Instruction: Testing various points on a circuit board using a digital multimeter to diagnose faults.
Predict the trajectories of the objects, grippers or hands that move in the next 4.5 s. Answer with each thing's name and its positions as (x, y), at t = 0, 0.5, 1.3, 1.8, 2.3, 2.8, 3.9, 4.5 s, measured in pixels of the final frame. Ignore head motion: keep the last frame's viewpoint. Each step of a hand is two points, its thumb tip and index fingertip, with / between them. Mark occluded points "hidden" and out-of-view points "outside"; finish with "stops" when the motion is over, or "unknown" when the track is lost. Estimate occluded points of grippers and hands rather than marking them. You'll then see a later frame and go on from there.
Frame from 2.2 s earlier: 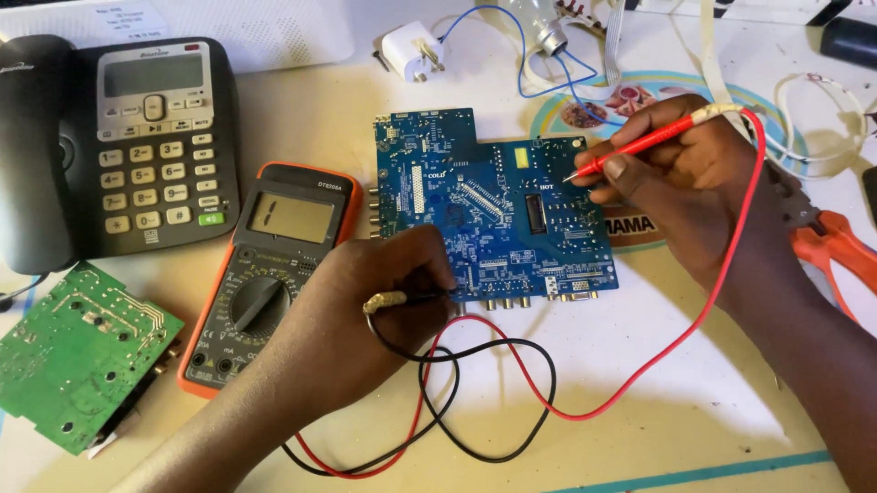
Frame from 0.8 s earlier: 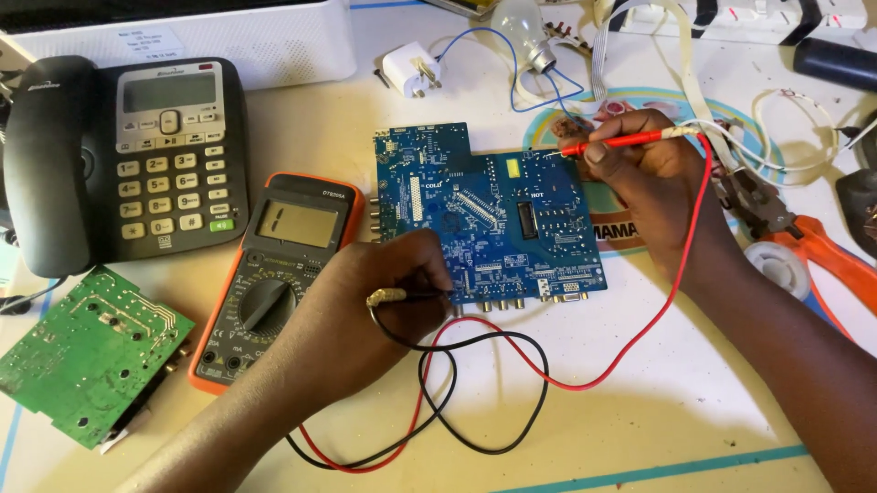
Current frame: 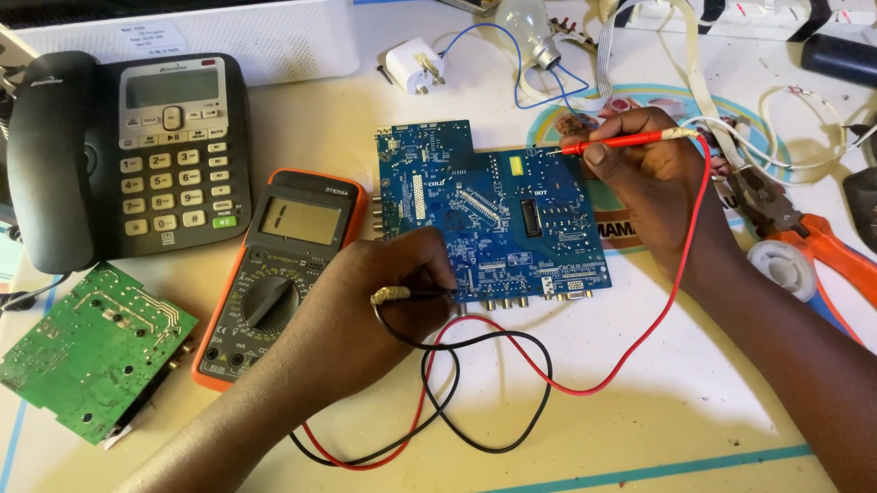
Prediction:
red multimeter probe: (628, 140) (626, 141) (625, 142) (623, 142) (622, 142) (623, 142) (628, 137) (655, 139)
left hand: (431, 306)/(444, 298) (429, 305)/(443, 299) (429, 305)/(443, 300) (427, 305)/(437, 299) (426, 303)/(440, 298) (429, 304)/(439, 296) (426, 302)/(442, 299) (408, 300)/(439, 296)
right hand: (595, 150)/(597, 138) (595, 151)/(598, 137) (595, 151)/(599, 138) (594, 150)/(598, 138) (594, 152)/(598, 139) (592, 152)/(599, 138) (596, 146)/(596, 136) (633, 144)/(605, 117)

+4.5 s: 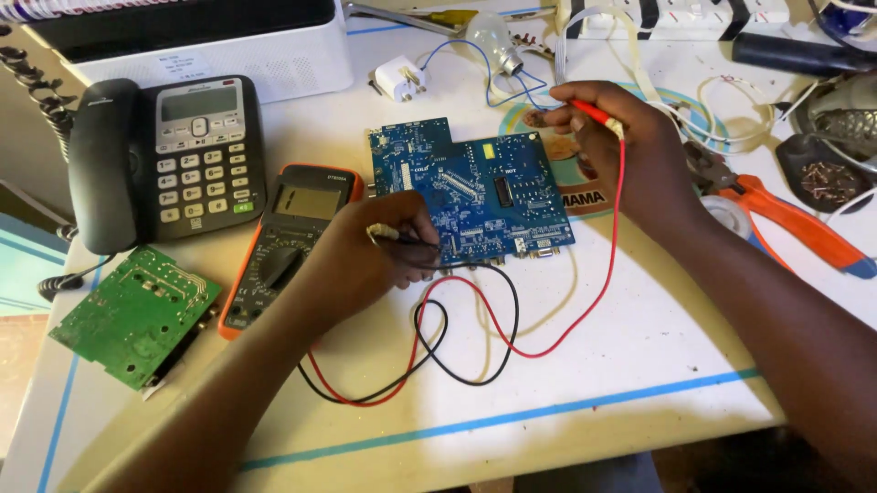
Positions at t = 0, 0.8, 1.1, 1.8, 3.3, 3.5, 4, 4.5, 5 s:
red multimeter probe: (592, 111) (599, 127) (550, 133) (537, 134) (461, 159) (455, 166) stops
black multimeter probe: (403, 238) (367, 157) (349, 117) (364, 133) (381, 149) (382, 154) hidden hidden hidden
blue circuit board: (469, 194) (469, 194) (469, 194) (482, 223) (479, 230) stops
left hand: (401, 257)/(426, 251) (375, 160)/(388, 144) (360, 120)/(375, 114) (377, 142)/(391, 124) (377, 155)/(397, 134) (375, 171)/(401, 163) (420, 225)/(424, 194) (438, 213)/(422, 171) (439, 207)/(422, 163)
right hand: (573, 115)/(553, 98) (568, 121)/(577, 116) (539, 144)/(526, 128) (518, 130)/(504, 132) (483, 172)/(457, 147) (485, 192)/(451, 166) stops

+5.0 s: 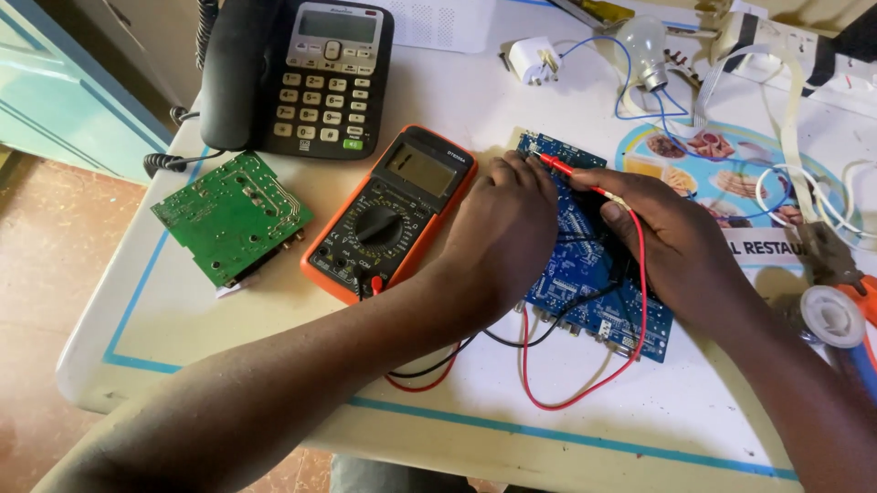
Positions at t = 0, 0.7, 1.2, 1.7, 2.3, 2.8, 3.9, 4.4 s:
red multimeter probe: (575, 175) (575, 175) (574, 175) (575, 173) (576, 172) (637, 160) (631, 175) (641, 178)
left hand: (534, 207)/(533, 157) (539, 208)/(533, 159) (539, 211)/(534, 158) (539, 216)/(534, 159) (539, 214)/(536, 157) (527, 209)/(545, 188) (639, 246)/(647, 229) (544, 209)/(543, 215)
right hand: (605, 206)/(574, 176) (604, 205)/(573, 177) (603, 205)/(575, 176) (605, 205)/(575, 177) (606, 204)/(576, 174) (696, 195)/(649, 135) (657, 204)/(622, 187) (671, 193)/(647, 173)

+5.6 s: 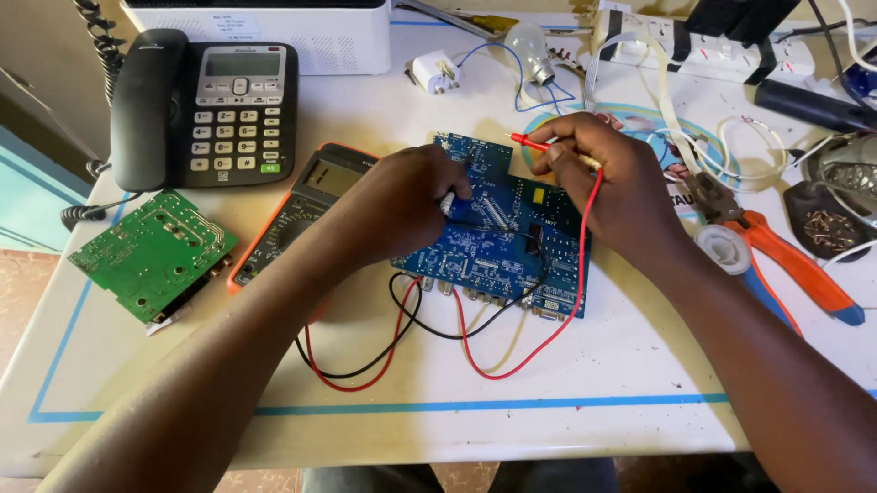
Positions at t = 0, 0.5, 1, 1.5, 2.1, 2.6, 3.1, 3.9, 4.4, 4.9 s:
red multimeter probe: (552, 149) (537, 161) (542, 151) (533, 148) (534, 155) (535, 156) (527, 156) (523, 157) (524, 158) (527, 150)
black multimeter probe: (449, 200) (441, 140) (449, 156) hidden hidden hidden hidden hidden hidden hidden
left hand: (432, 205)/(466, 194) (439, 138)/(464, 128) (430, 161)/(463, 152) (430, 206)/(462, 182) (433, 208)/(462, 178) (432, 205)/(459, 179) (418, 201)/(452, 176) (418, 199)/(450, 177) (420, 200)/(446, 174) (401, 188)/(419, 158)
right hand: (551, 154)/(530, 141) (522, 166)/(508, 147) (533, 156)/(528, 138) (538, 154)/(526, 137) (540, 167)/(525, 150) (538, 167)/(524, 151) (534, 165)/(516, 147) (526, 162)/(510, 146) (531, 167)/(511, 148) (539, 158)/(523, 137)

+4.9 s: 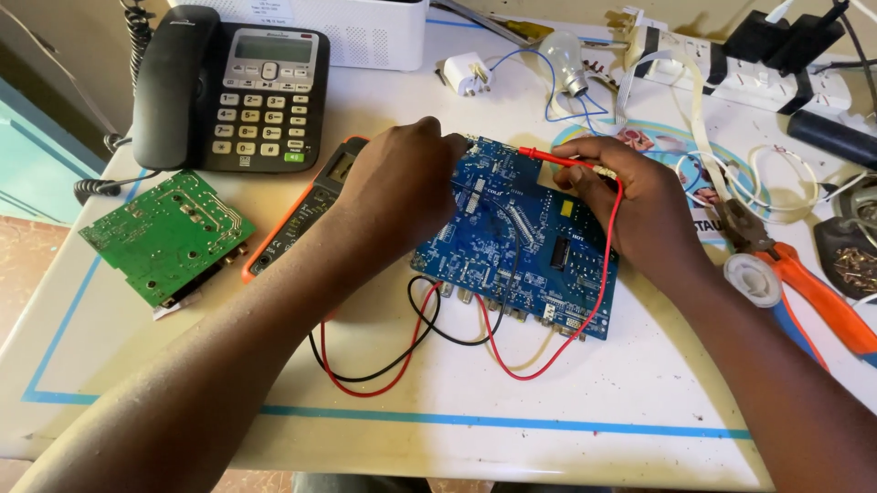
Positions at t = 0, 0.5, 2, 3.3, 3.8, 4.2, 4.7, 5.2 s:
red multimeter probe: (562, 162) (556, 164) (543, 150) (578, 162) (575, 166) (573, 166) (595, 148) (566, 165)
black multimeter probe: hidden hidden hidden (485, 178) (483, 181) (484, 180) (483, 185) (512, 207)
left hand: (427, 189)/(448, 160) (423, 188)/(445, 160) (426, 169)/(446, 158) (459, 179)/(489, 168) (461, 186)/(488, 174) (464, 191)/(490, 176) (456, 197)/(484, 187) (552, 313)/(597, 276)
right hand: (574, 171)/(559, 147) (569, 170)/(550, 150) (557, 176)/(537, 151) (581, 143)/(565, 152) (578, 148)/(565, 157) (577, 149)/(563, 154) (592, 155)/(581, 148) (781, 95)/(749, 72)

